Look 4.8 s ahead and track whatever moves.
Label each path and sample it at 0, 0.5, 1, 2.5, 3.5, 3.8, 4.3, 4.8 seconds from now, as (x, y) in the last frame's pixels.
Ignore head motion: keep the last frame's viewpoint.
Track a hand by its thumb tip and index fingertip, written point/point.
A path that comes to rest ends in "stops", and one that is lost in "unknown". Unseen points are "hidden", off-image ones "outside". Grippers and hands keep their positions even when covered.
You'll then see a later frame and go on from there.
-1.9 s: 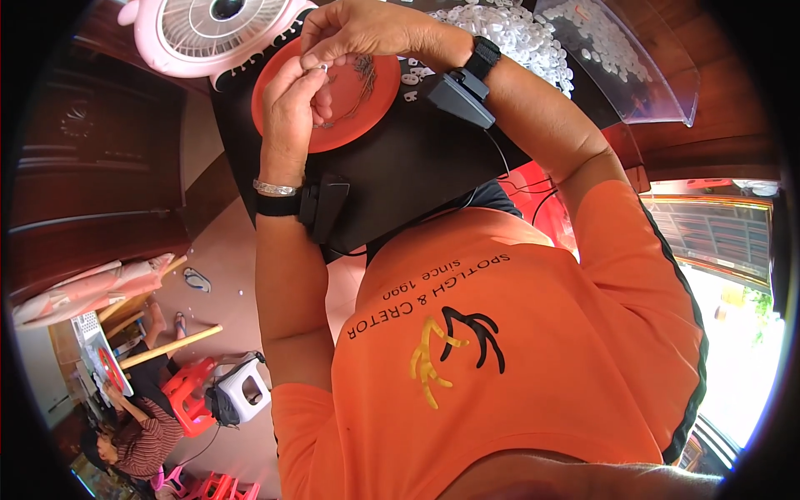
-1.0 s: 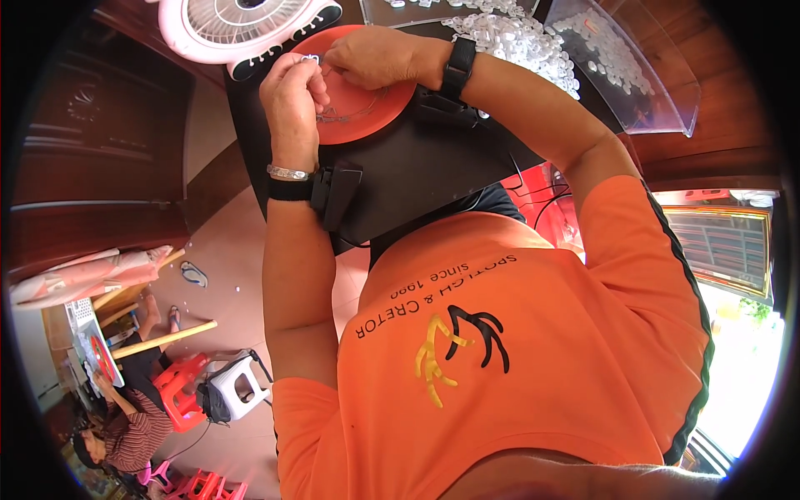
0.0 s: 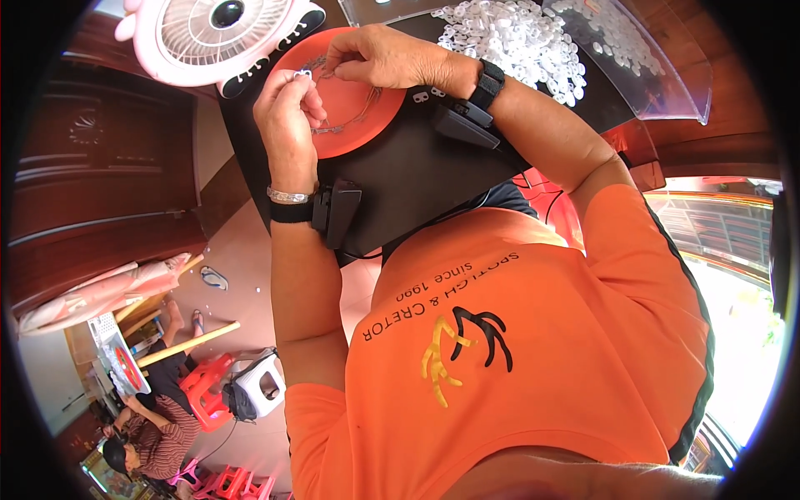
small white plastic clip piece: (304, 74) (328, 78) stops
left hand: (301, 76)/(310, 82) (323, 79)/(330, 84) (330, 80)/(336, 85) (318, 81)/(330, 87) (323, 81)/(330, 97) stops
right hand: (340, 75)/(334, 67) (341, 83)/(330, 72) (349, 80)/(334, 71) (340, 85)/(328, 76) (328, 64)/(336, 70) (327, 69)/(338, 74) (329, 70)/(339, 71) (322, 72)/(331, 71)

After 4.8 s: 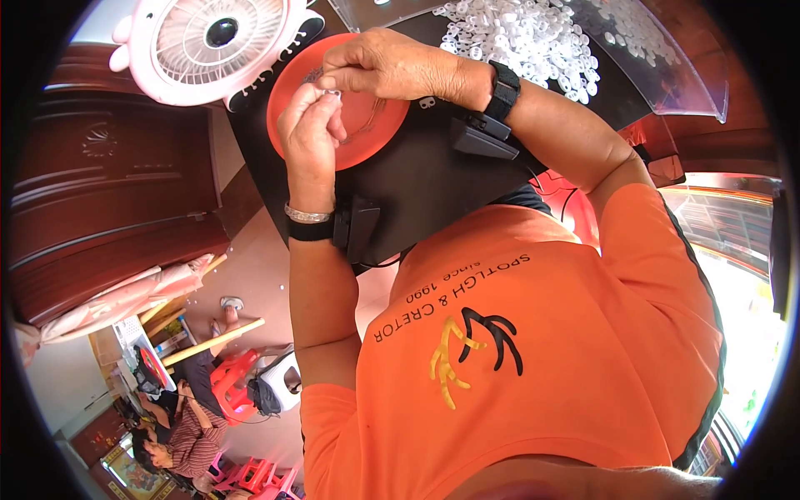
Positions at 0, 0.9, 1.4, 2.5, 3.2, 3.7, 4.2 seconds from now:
small white plastic clip piece: (332, 92) (265, 100) hidden (302, 90) (315, 93) (329, 93) (330, 91)
small white oval plastic piece: hidden (315, 118) hidden (319, 80) (330, 65) (328, 74) (323, 85)
thin metal pin: hidden hidden hidden (297, 83) (313, 85) (328, 85) hidden
left hand: (330, 94)/(336, 109) (263, 103)/(268, 102) (260, 98)/(264, 94) (294, 96)/(309, 94) (311, 95)/(323, 102) (327, 94)/(336, 102) (327, 94)/(337, 103)
right hand: (324, 85)/(335, 81) (361, 81)/(350, 70) (323, 114)/(317, 104) (329, 79)/(321, 76) (328, 62)/(325, 66) (328, 68)/(321, 69) (329, 80)/(319, 80)

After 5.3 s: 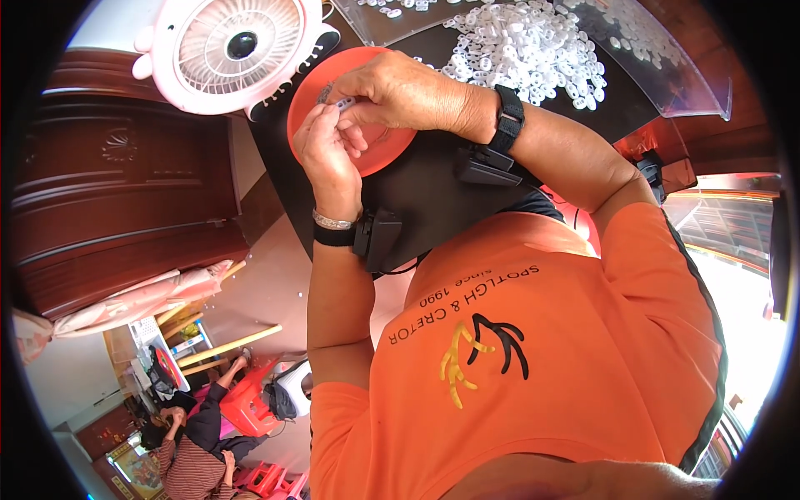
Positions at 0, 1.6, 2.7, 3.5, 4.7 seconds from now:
small white plastic clip piece: hidden hidden (309, 100) (307, 100) (333, 97)
left hand: (327, 105)/(345, 117) (310, 99)/(328, 103) (303, 100)/(322, 105) (305, 102)/(319, 109) (333, 97)/(348, 107)
right hand: (349, 123)/(336, 102) (420, 59)/(421, 49) (340, 91)/(335, 84) (364, 115)/(363, 106) (319, 79)/(335, 88)

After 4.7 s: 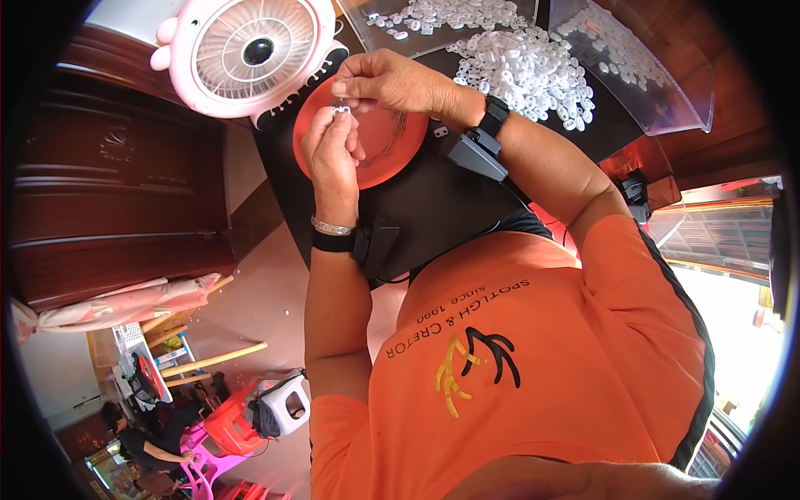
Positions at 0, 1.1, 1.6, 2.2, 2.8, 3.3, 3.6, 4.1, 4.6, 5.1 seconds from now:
small white oval plastic piece: hidden hidden hidden hidden hidden (354, 92) (348, 105) (353, 97) (347, 111) (360, 98)
left hand: (341, 110)/(355, 121) (346, 112)/(357, 118) (345, 114)/(356, 119) (331, 115)/(341, 127) (333, 111)/(342, 124) (341, 110)/(359, 118) (323, 118)/(342, 122) (345, 116)/(357, 128) (330, 119)/(347, 127) (342, 117)/(354, 133)
right hand: (330, 92)/(344, 102) (331, 97)/(340, 107) (331, 106)/(343, 113) (368, 20)/(372, 23) (426, 94)/(424, 82) (350, 82)/(348, 84) (354, 99)/(352, 102) (358, 91)/(350, 90) (357, 114)/(340, 110) (361, 95)/(348, 93)

